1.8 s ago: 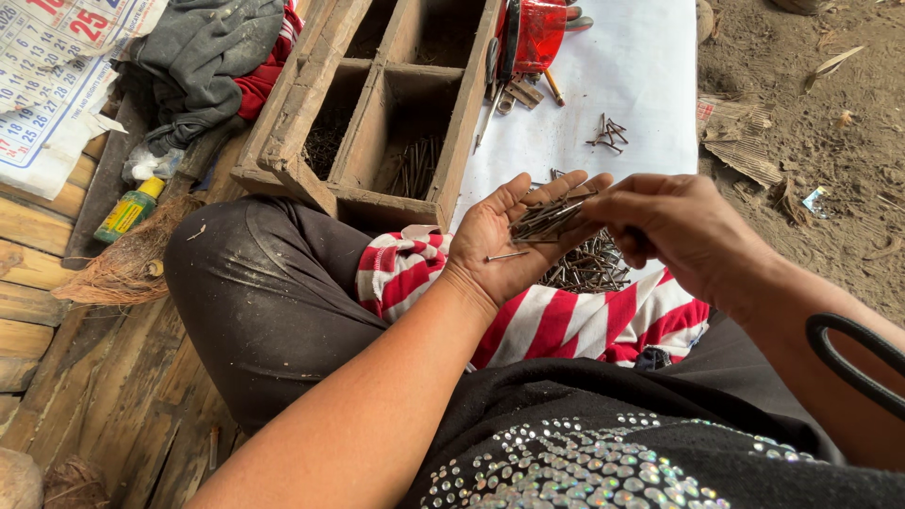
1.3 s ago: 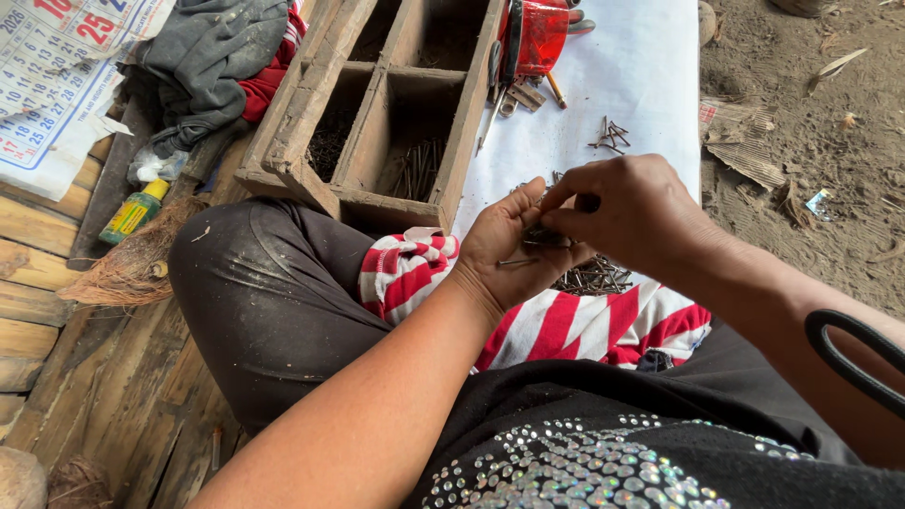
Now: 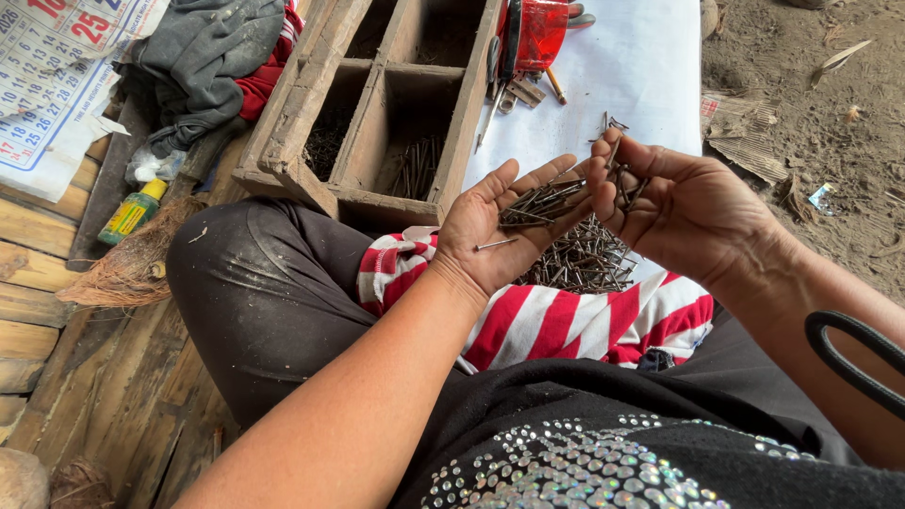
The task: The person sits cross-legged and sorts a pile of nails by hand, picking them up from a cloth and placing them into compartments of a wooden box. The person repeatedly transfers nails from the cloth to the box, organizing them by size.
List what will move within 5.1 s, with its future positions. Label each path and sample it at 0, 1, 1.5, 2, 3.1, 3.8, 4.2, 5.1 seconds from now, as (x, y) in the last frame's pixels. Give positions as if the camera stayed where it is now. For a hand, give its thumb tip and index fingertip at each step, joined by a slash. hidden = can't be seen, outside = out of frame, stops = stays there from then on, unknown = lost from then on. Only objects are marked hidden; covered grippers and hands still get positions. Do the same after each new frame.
handful of long nails: (540, 205) (571, 150) (566, 159) (559, 177) (565, 196) (561, 205) (550, 187) (548, 153)
left hand: (513, 162)/(575, 156) (551, 114)/(607, 114) (542, 116)/(603, 119) (536, 122)/(615, 136) (532, 145)/(608, 155) (531, 153)/(598, 161) (522, 138)/(592, 142) (520, 93)/(598, 114)
right hand: (625, 137)/(605, 135) (700, 86)/(674, 99) (647, 133)/(634, 134) (594, 175)/(592, 155) (647, 127)/(633, 116) (605, 182)/(607, 170) (638, 127)/(633, 127) (574, 166)/(567, 137)

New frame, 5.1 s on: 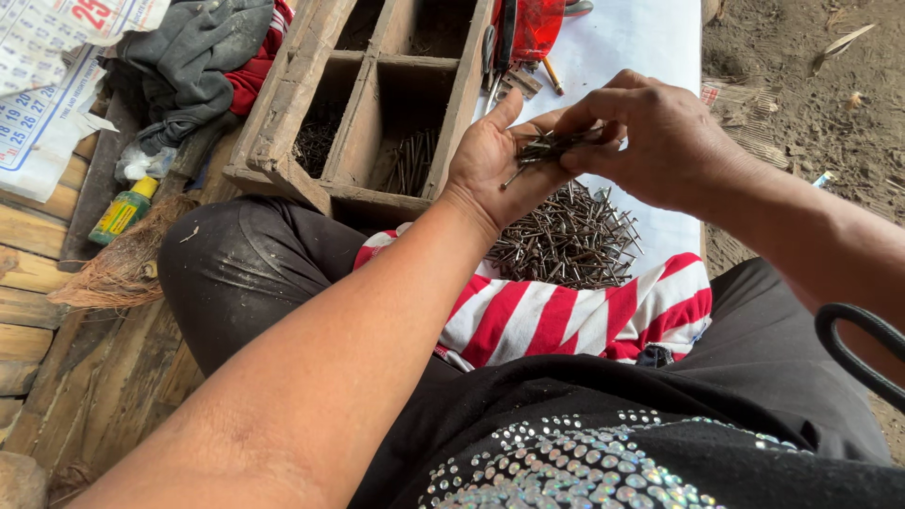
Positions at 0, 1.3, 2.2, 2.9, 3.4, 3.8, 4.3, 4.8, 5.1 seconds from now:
handful of long nails: (546, 147) (560, 164) (551, 166) (533, 153) (537, 157) (535, 164) (493, 133) (449, 99) hidden
left hand: (517, 86)/(596, 107) (555, 111)/(619, 110) (532, 114)/(605, 109) (514, 99)/(584, 87) (516, 100)/(588, 90) (518, 113)/(565, 107) (512, 132)/(540, 128) (459, 75)/(494, 62) (405, 26)/(445, 23)
right hand: (572, 161)/(564, 131) (613, 153)/(616, 140) (630, 160)/(617, 158) (611, 184)/(599, 179) (598, 181)/(594, 180) (579, 175)/(571, 182) (517, 174)/(515, 166) (447, 110)/(437, 88) (389, 56)/(383, 41)

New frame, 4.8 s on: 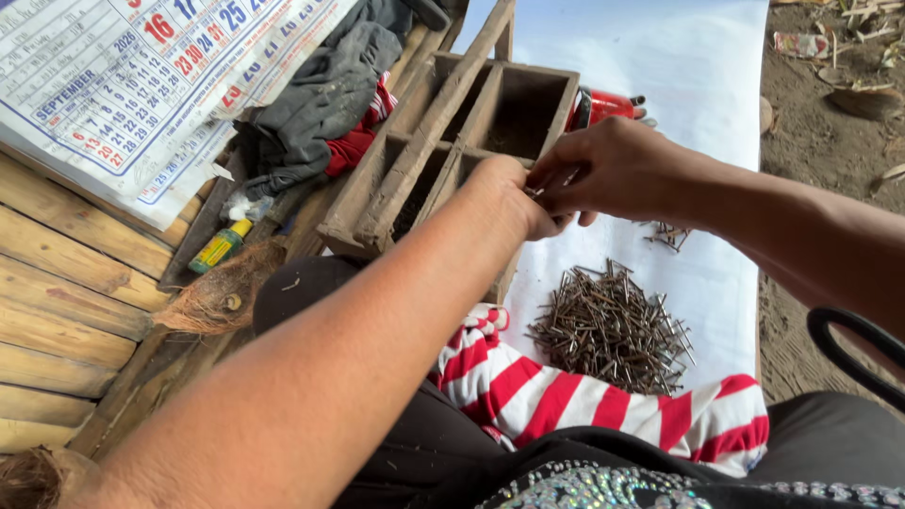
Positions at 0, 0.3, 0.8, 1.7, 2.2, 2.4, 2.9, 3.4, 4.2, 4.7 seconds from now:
handful of long nails: (537, 188) hidden hidden (422, 56) (431, 35) hidden hidden hidden hidden hidden
left hand: (543, 165)/(577, 158) (503, 123)/(538, 122) outside/(439, 16) (407, 32)/(414, 67) (428, 4)/(430, 46) outside/(471, 18) (575, 91)/(600, 123) (593, 341)/(589, 293) (582, 347)/(594, 312) (575, 341)/(592, 306)
right hand: (543, 203)/(534, 182) (499, 155)/(492, 139) (433, 19)/(422, 4) (425, 16)/(423, 44) (433, 4)/(424, 33) (458, 9)/(438, 29) (569, 113)/(546, 128) (615, 332)/(609, 271) (612, 350)/(609, 304) (629, 342)/(616, 312)

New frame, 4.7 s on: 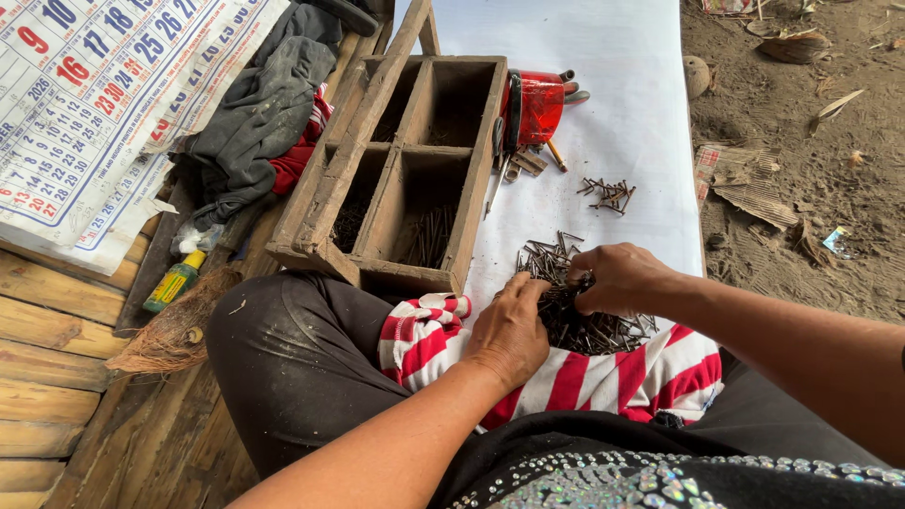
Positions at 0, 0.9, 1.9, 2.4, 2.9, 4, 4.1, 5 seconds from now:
handful of mixed rusty nails: (568, 287) hidden (563, 274) (551, 267) (552, 263) (549, 277) stops
left hand: (531, 319)/(542, 283) (526, 262)/(527, 251) (567, 228)/(611, 216) (549, 231)/(592, 222) (546, 236)/(588, 217) (541, 244)/(572, 235) (543, 242)/(559, 237) (533, 243)/(576, 230)
right hand: (584, 312)/(570, 285) (619, 273)/(609, 264) (583, 263)/(563, 251) (582, 280)/(582, 263) (577, 283)/(578, 270) (566, 249)/(564, 253) (550, 267)/(556, 261) (665, 178)/(614, 230)

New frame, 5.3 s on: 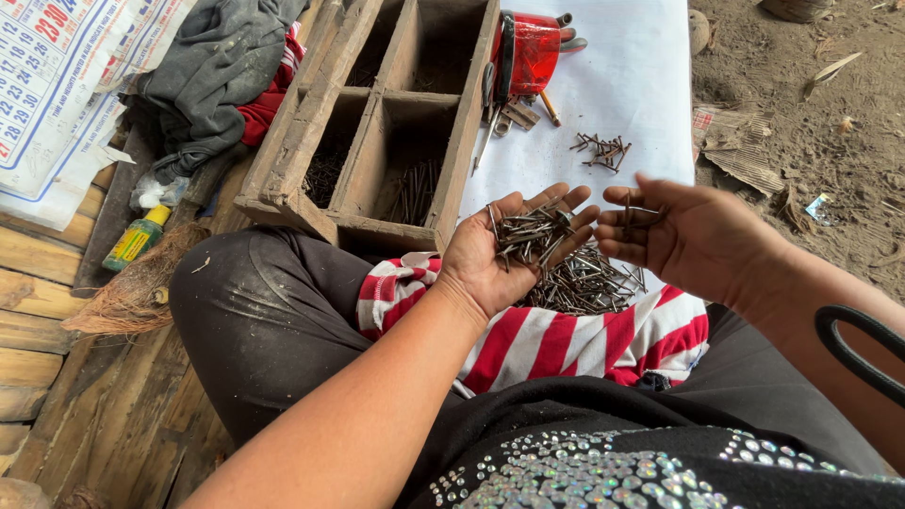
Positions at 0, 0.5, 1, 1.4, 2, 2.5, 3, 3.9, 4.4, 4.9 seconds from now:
handful of mixed rusty nails: (533, 235) (542, 215) (539, 220) (553, 217) (557, 236) (555, 233) (557, 230) (544, 226) (543, 220) (542, 219)
left hand: (519, 202)/(564, 184) (531, 182)/(576, 171) (528, 185)/(572, 176) (542, 177)/(572, 175) (550, 198)/(599, 193) (551, 201)/(600, 202) (538, 199)/(579, 198) (524, 200)/(567, 193) (519, 198)/(562, 183) (521, 194)/(561, 178)
right hand: (641, 173)/(606, 196) (632, 153)/(623, 155) (620, 153)/(613, 146) (560, 247)/(547, 192) (579, 212)/(570, 193) (591, 215)/(578, 199) (606, 212)/(602, 188) (593, 243)/(609, 251) (592, 238)/(597, 245) (552, 254)/(554, 268)

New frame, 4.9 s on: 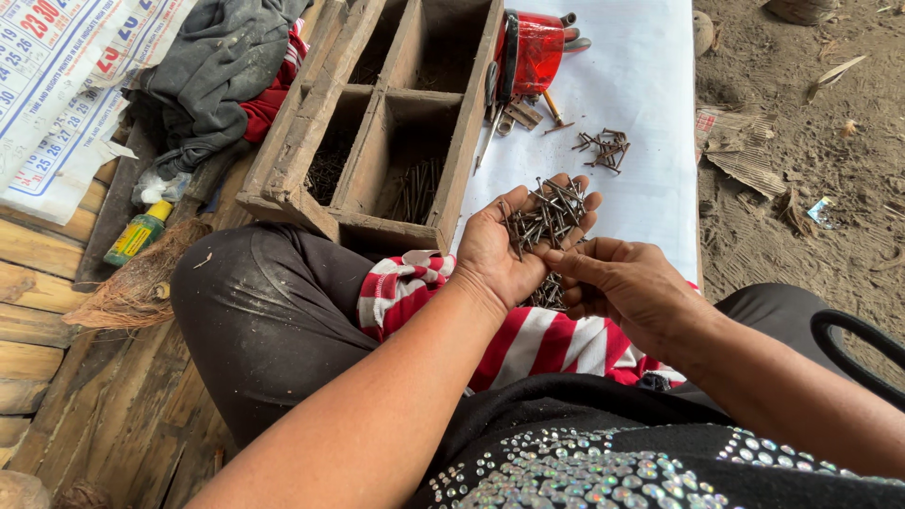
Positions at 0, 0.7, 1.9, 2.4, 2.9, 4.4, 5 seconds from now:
left hand: (525, 192)/(565, 176) (520, 187)/(561, 170) (511, 181)/(554, 164) (520, 193)/(564, 174) (524, 210)/(554, 206) (533, 193)/(575, 185) (536, 198)/(567, 190)
right hand: (556, 252)/(557, 266) (611, 227)/(602, 225) (593, 229)/(570, 233) (555, 248)/(545, 254) (525, 242)/(541, 226) (581, 210)/(583, 216) (571, 185)/(568, 192)

